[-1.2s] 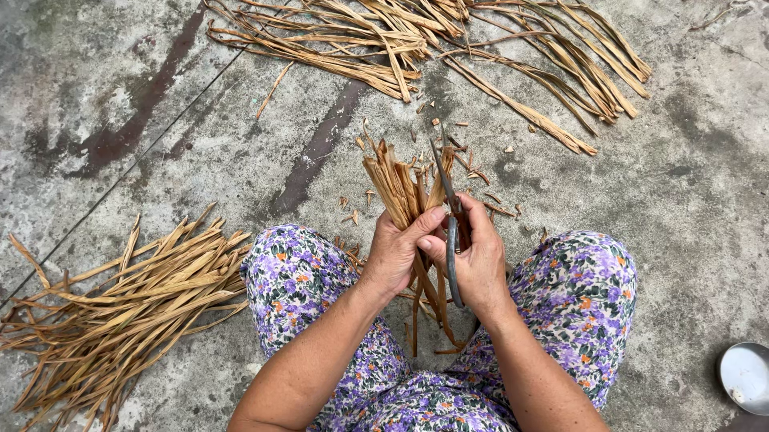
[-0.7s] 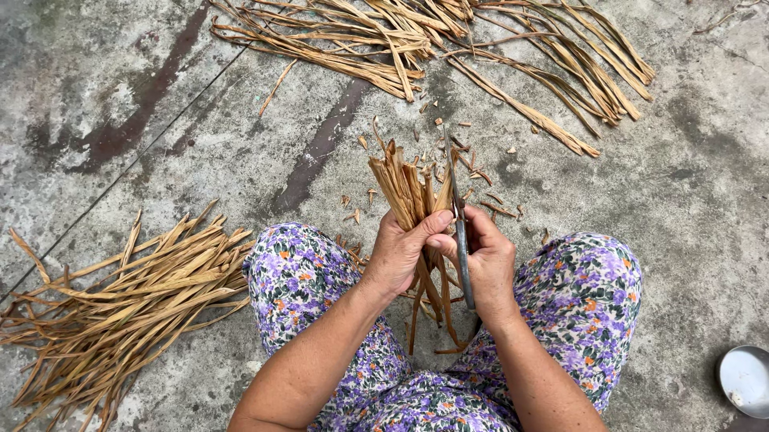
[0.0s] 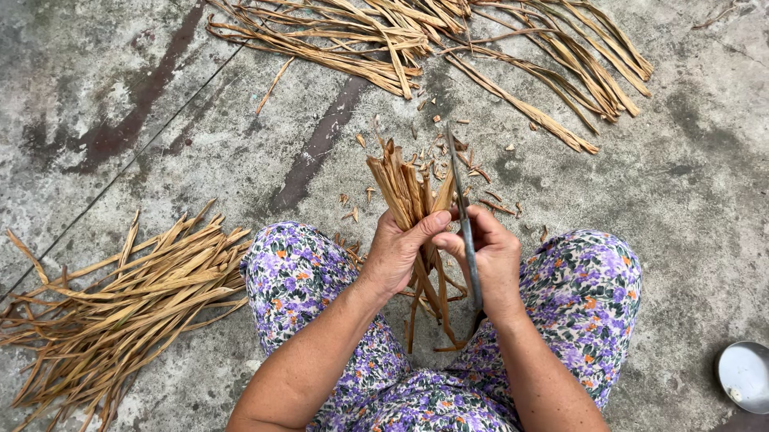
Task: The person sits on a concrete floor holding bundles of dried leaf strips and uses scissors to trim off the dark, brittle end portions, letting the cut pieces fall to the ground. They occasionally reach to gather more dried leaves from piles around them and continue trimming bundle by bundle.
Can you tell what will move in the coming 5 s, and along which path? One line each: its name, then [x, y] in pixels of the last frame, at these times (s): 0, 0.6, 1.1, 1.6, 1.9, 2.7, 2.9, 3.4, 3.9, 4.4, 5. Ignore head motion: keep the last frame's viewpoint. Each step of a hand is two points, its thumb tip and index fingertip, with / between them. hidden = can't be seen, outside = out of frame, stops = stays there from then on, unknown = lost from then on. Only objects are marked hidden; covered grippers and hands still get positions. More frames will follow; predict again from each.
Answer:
large metal scissors: [463, 211] [493, 211] [509, 199] [488, 212] [472, 224] [508, 216] [503, 217] [536, 196] [549, 197] [560, 196] [567, 194]
bundle of dried leaf strips: [419, 226] [430, 230] [432, 240] [405, 228] [383, 227] [437, 239] [446, 239] [433, 245] [428, 248] [411, 241] [437, 260]
left hand: [441, 217]/[443, 211] [454, 224]/[451, 211] [454, 238]/[455, 206] [432, 219]/[433, 210] [416, 213]/[416, 202] [453, 230]/[450, 212] [463, 243]/[451, 211] [455, 239]/[459, 231] [449, 230]/[450, 228] [420, 204]/[423, 203] [447, 231]/[462, 235]
right hand: [436, 236]/[449, 214] [446, 234]/[470, 202] [466, 223]/[487, 195] [458, 245]/[474, 198] [457, 268]/[465, 218] [456, 241]/[482, 205] [457, 230]/[483, 201] [485, 219]/[508, 192] [493, 214]/[518, 188] [505, 210]/[530, 186] [513, 202]/[537, 183]

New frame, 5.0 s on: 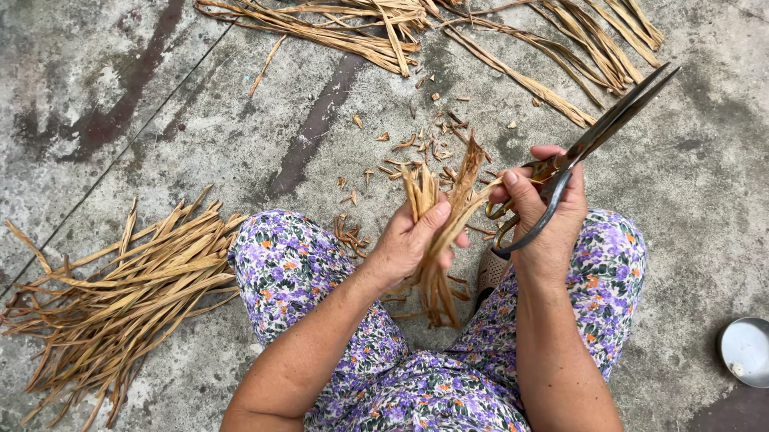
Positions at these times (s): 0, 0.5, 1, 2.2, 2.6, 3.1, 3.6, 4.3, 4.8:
large metal scissors: [566, 162] [490, 194] [460, 214] [544, 160] [534, 167] [484, 187] [510, 176] [491, 182] [486, 184]
bundle of dried leaf strips: [433, 234] [383, 206] [379, 203] [400, 223] [418, 230] [408, 216] [404, 224] [413, 222] [404, 217]
left hand: [442, 204]/[458, 208] [404, 178]/[407, 170] [404, 178]/[407, 171] [425, 199]/[431, 193] [447, 209]/[452, 203] [424, 181]/[423, 177] [440, 210]/[434, 201] [439, 211]/[436, 212] [428, 202]/[427, 201]
right hand: [510, 172]/[535, 151] [461, 215]/[471, 183] [443, 245]/[447, 221] [494, 186]/[514, 156] [486, 193]/[505, 157] [447, 219]/[459, 182] [469, 204]/[481, 173] [450, 213]/[467, 177] [448, 214]/[461, 177]

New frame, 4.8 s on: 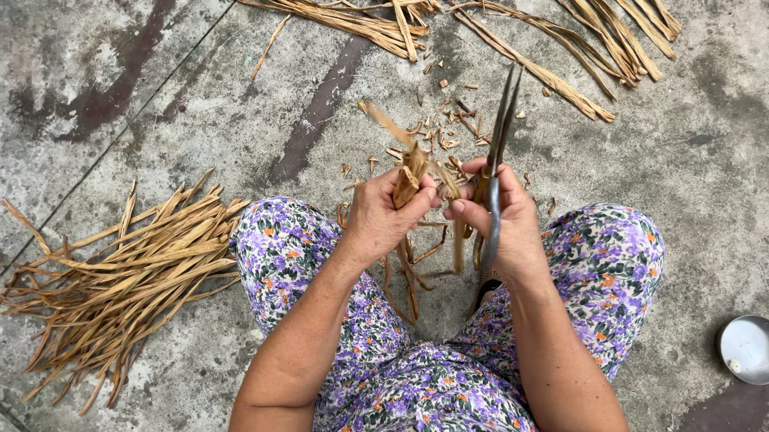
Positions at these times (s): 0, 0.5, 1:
large metal scissors: [491, 175] [519, 166] [572, 151]
bundle of dried leaf strips: [408, 206] [369, 195] [301, 179]
left hand: [433, 192]/[432, 191] [385, 165]/[387, 161] [264, 124]/[268, 121]
right hand: [453, 204]/[467, 167] [482, 196]/[493, 162] [528, 185]/[540, 149]

